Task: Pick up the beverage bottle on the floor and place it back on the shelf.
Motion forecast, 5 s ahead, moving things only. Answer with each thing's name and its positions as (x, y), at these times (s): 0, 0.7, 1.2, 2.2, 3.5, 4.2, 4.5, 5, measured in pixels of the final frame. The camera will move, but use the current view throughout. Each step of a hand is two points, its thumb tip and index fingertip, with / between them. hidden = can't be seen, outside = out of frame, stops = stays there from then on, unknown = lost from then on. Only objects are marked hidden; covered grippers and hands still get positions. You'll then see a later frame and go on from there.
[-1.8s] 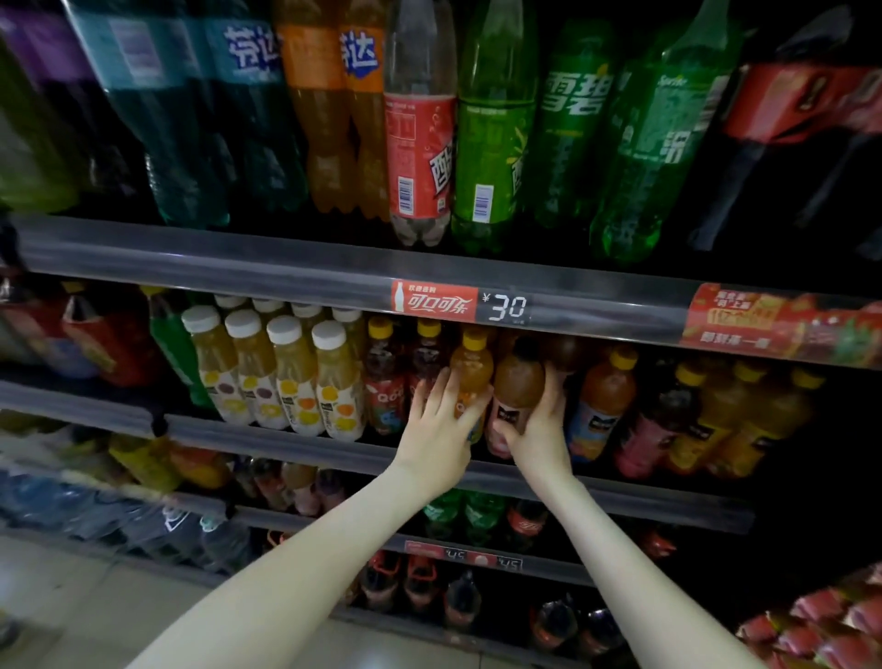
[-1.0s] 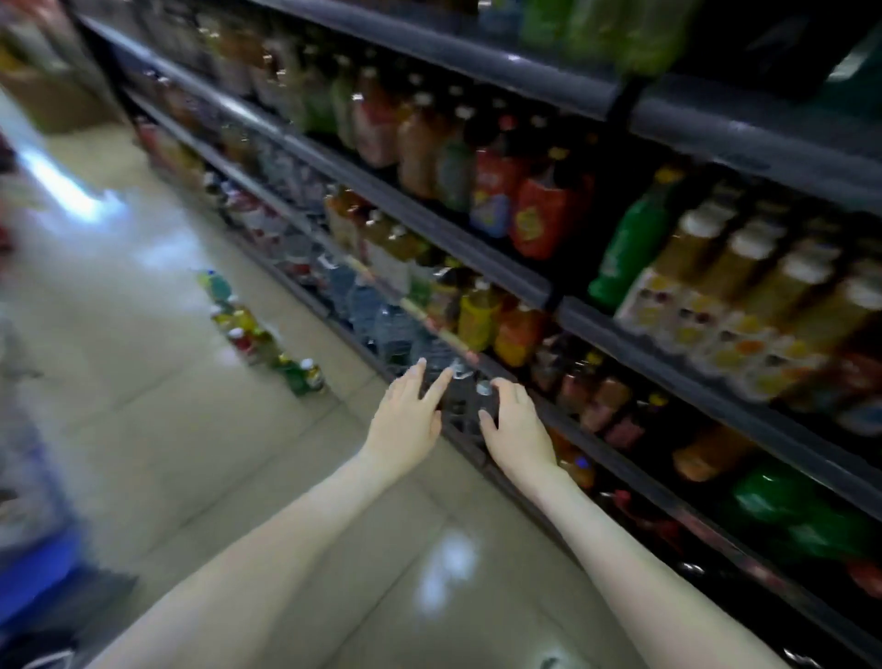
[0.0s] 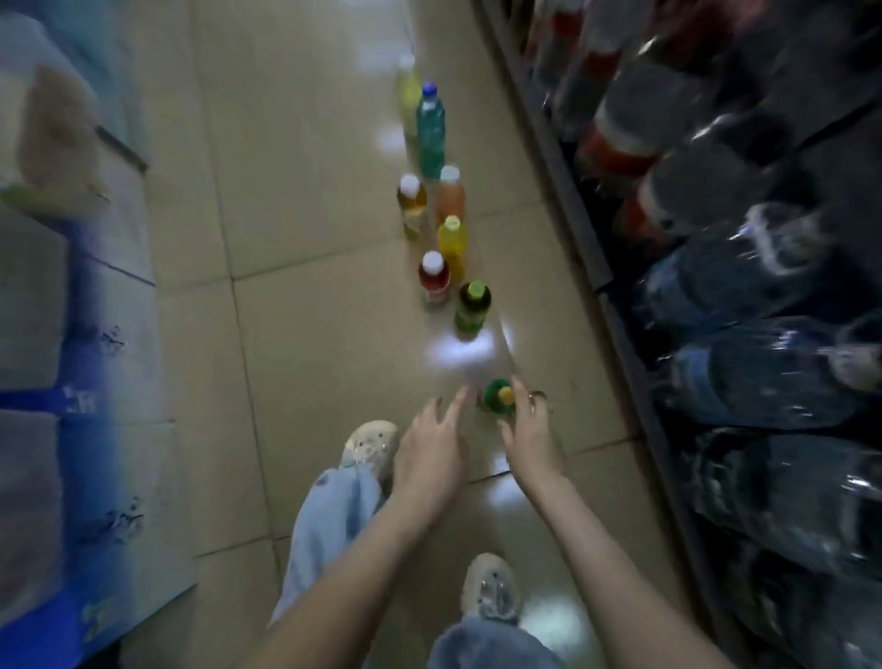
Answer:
green-label bottle with yellow cap: (498, 397) (730, 428) hidden hidden hidden hidden hidden hidden
left hand: (445, 433)/(457, 377) (777, 477)/(788, 324) unknown
right hand: (499, 432)/(513, 392) outside unknown

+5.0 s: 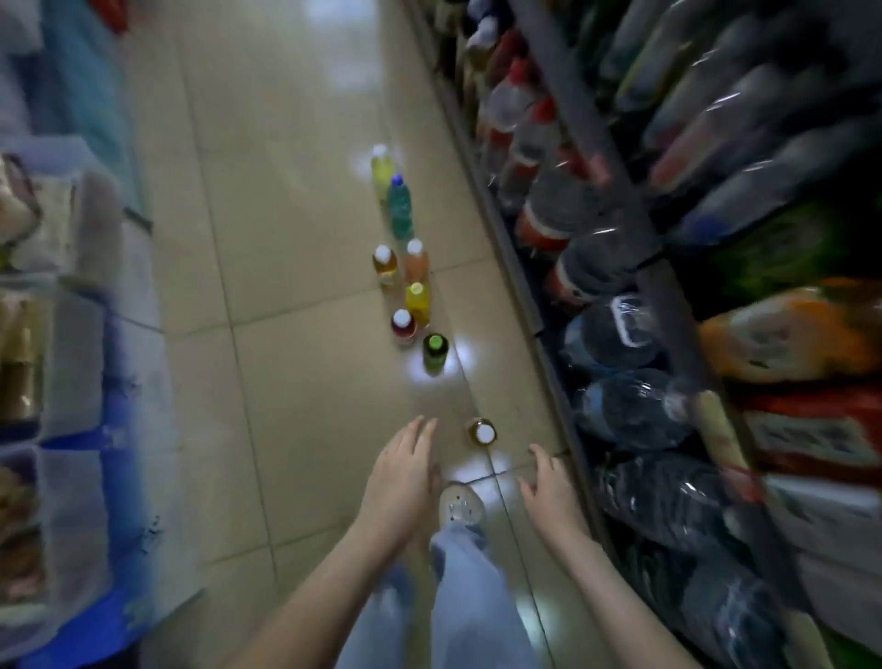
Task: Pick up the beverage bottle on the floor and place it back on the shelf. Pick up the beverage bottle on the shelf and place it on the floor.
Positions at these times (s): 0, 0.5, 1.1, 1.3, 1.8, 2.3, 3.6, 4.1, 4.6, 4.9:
yellow tea bottle with white and blue label: (481, 432) (477, 436) (390, 147) outside outside outside outside outside stops
left hand: (430, 484)/(429, 442) (422, 440)/(420, 412) (350, 64)/(388, 91) outside outside outside outside outside outside (345, 99)/(374, 99)
right hand: (519, 476)/(526, 442) (477, 431)/(485, 422) outside outside outside outside outside outside (367, 87)/(404, 92) (379, 153)/(408, 148)

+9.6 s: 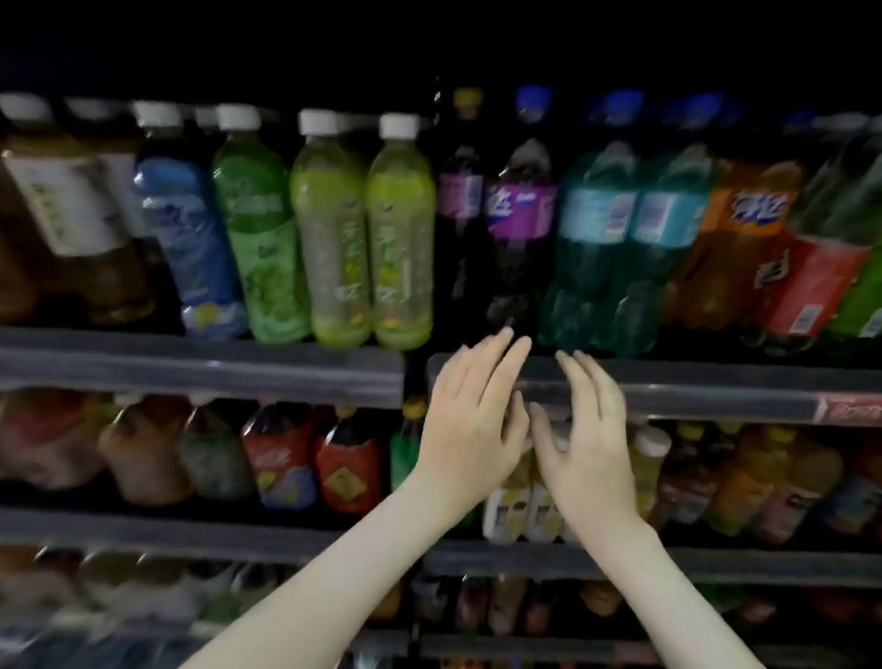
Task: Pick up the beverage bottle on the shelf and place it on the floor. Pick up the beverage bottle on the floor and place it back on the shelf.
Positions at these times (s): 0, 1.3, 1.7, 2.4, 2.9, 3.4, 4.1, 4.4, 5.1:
left hand: (504, 399)/(507, 349) outside outside outside outside outside outside outside outside
right hand: (525, 413)/(550, 363) outside outside outside outside outside outside outside outside

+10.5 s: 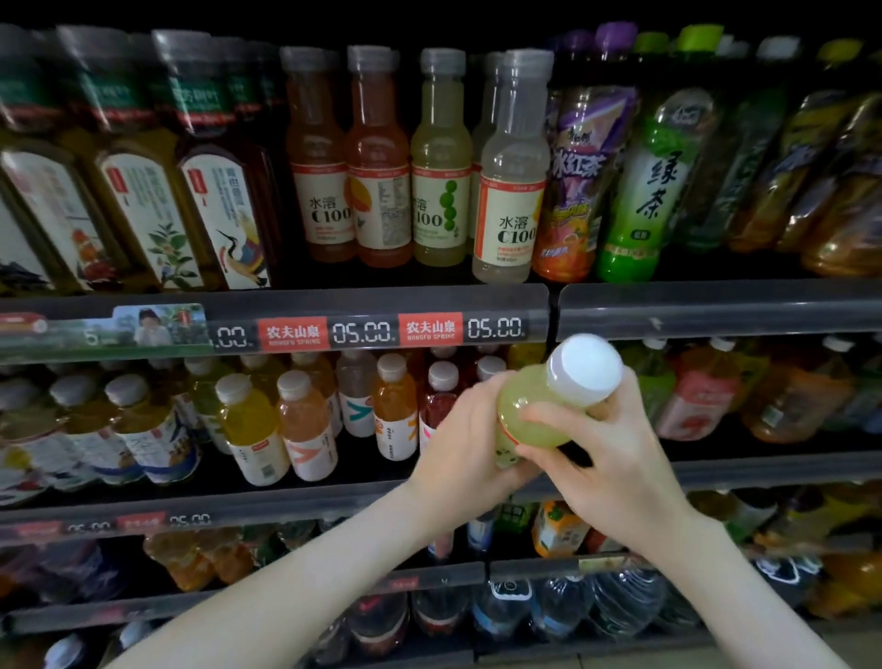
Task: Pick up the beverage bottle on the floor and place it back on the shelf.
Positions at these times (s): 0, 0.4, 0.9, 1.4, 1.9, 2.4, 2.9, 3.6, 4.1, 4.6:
pale green C100 drink bottle: (544, 403) (471, 158) (439, 175) (437, 166) stops
pink grapefruit C100 drink bottle: hidden hidden hidden hidden outside outside outside (131, 417) (216, 232) (273, 163)
left hand: (540, 448)/(522, 372) (466, 235)/(436, 146) (454, 227)/(421, 178) (325, 462)/(326, 419) outside outside outside (139, 434)/(176, 425) (135, 284)/(130, 216) (228, 267)/(220, 183)
right hand: (521, 448)/(523, 409) (451, 218)/(444, 123) (450, 210)/(437, 132) (372, 446)/(383, 396) outside outside (282, 658)/(279, 634) (112, 406)/(194, 336) (284, 247)/(433, 186) (288, 193)/(360, 132)

